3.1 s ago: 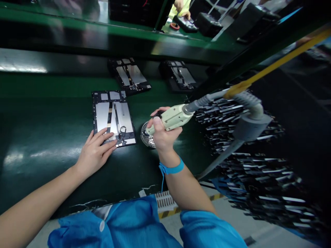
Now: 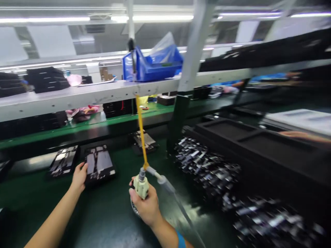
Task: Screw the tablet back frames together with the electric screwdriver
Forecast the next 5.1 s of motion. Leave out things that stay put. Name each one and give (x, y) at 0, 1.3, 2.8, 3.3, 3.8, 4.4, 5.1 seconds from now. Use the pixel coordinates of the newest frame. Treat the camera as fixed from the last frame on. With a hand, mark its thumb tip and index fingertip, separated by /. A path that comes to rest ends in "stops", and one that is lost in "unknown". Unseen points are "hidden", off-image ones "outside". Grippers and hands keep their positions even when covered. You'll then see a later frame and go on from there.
pale green electric screwdriver: (141, 186) (142, 181) hidden (149, 177) (148, 178) (148, 178) (119, 197)
black and silver tablet frame: (99, 164) (103, 211) (106, 217) (103, 192) stops
left hand: (88, 162)/(87, 162) outside outside (108, 228)/(113, 221) (106, 233)/(111, 225) (107, 229)/(113, 223) (108, 228)/(114, 222)

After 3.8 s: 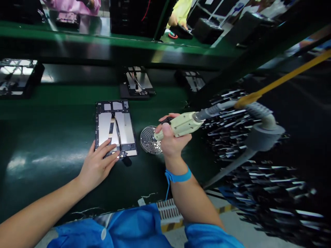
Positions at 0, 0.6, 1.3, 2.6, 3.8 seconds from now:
pale green electric screwdriver: (181, 125) (190, 127) (147, 141) (180, 128) (133, 141)
black and silver tablet frame: (115, 129) (112, 128) (107, 127) (112, 127) (103, 124)
right hand: (164, 121)/(170, 115) (168, 122)/(173, 116) (124, 145)/(128, 131) (164, 123)/(170, 118) (113, 147)/(118, 135)

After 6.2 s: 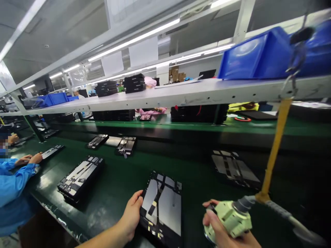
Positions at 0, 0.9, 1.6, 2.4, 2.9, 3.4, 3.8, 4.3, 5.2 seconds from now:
pale green electric screwdriver: (231, 219) (227, 222) (226, 218) (229, 218) (228, 219) (233, 218) (236, 217) (225, 212) (229, 213)
black and silver tablet frame: (162, 207) (166, 219) (168, 225) (167, 219) (167, 220) (171, 215) (166, 199) (165, 198) (165, 196)
left hand: (142, 192)/(144, 189) outside/(151, 244) outside outside outside outside (161, 234)/(168, 233) (161, 235)/(168, 233) (163, 231)/(168, 231)
right hand: (202, 204)/(207, 202) (199, 209)/(201, 203) (201, 207)/(204, 212) (202, 208)/(205, 211) (201, 209)/(205, 208) unknown

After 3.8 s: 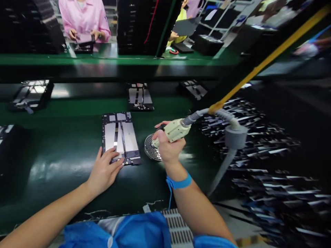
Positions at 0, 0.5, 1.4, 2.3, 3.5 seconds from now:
pale green electric screwdriver: (174, 131) (168, 131) (176, 134) (138, 150) (155, 143)
black and silver tablet frame: (121, 139) (120, 137) (114, 135) (115, 133) (112, 135)
right hand: (157, 129)/(161, 123) (150, 130)/(155, 124) (156, 132)/(160, 125) (119, 154)/(124, 144) (138, 142)/(143, 133)

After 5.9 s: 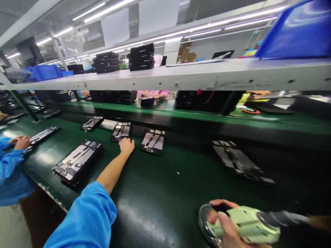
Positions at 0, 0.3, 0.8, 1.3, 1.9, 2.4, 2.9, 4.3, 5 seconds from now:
pale green electric screwdriver: (248, 226) (245, 226) (237, 220) (238, 217) (238, 221) (248, 227) (249, 229) (208, 227) (262, 236)
black and silver tablet frame: (153, 141) (152, 141) (153, 154) (168, 216) (170, 217) (170, 215) (172, 201) (171, 191) (171, 191)
left hand: (135, 143)/(131, 140) (143, 141)/(140, 139) (142, 149)/(140, 147) (147, 214)/(147, 197) outside (153, 247)/outside (162, 237)/(171, 236) (167, 230)/(173, 229) (164, 225)/(170, 222)
right hand: (214, 208)/(218, 205) (213, 211)/(218, 206) (211, 208)/(212, 203) (210, 207)/(214, 201) (209, 209)/(212, 204) (215, 212)/(220, 205) (215, 213)/(221, 207) (183, 219)/(186, 205) (224, 215)/(231, 210)

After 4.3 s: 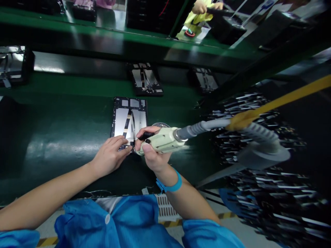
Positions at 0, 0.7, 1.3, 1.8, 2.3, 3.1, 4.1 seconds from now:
pale green electric screwdriver: (163, 141) (197, 128) (190, 124) (179, 133) (152, 134) (196, 131) (176, 129)
black and silver tablet frame: (129, 123) (129, 122) (129, 122) (127, 121) (126, 121) (85, 116) (65, 71)
black and silver tablet frame: (145, 79) (145, 79) (145, 79) (145, 79) (145, 79) (145, 79) (117, 74)
left hand: (128, 152)/(133, 148) (126, 149)/(130, 145) (124, 149)/(129, 144) (127, 151)/(129, 141) (128, 153)/(131, 141) (86, 140)/(86, 135) (107, 73)/(104, 74)
right hand: (142, 144)/(144, 130) (174, 124)/(178, 118) (170, 122)/(175, 117) (156, 132)/(161, 121) (131, 135)/(135, 125) (174, 129)/(177, 120) (160, 128)/(164, 121)

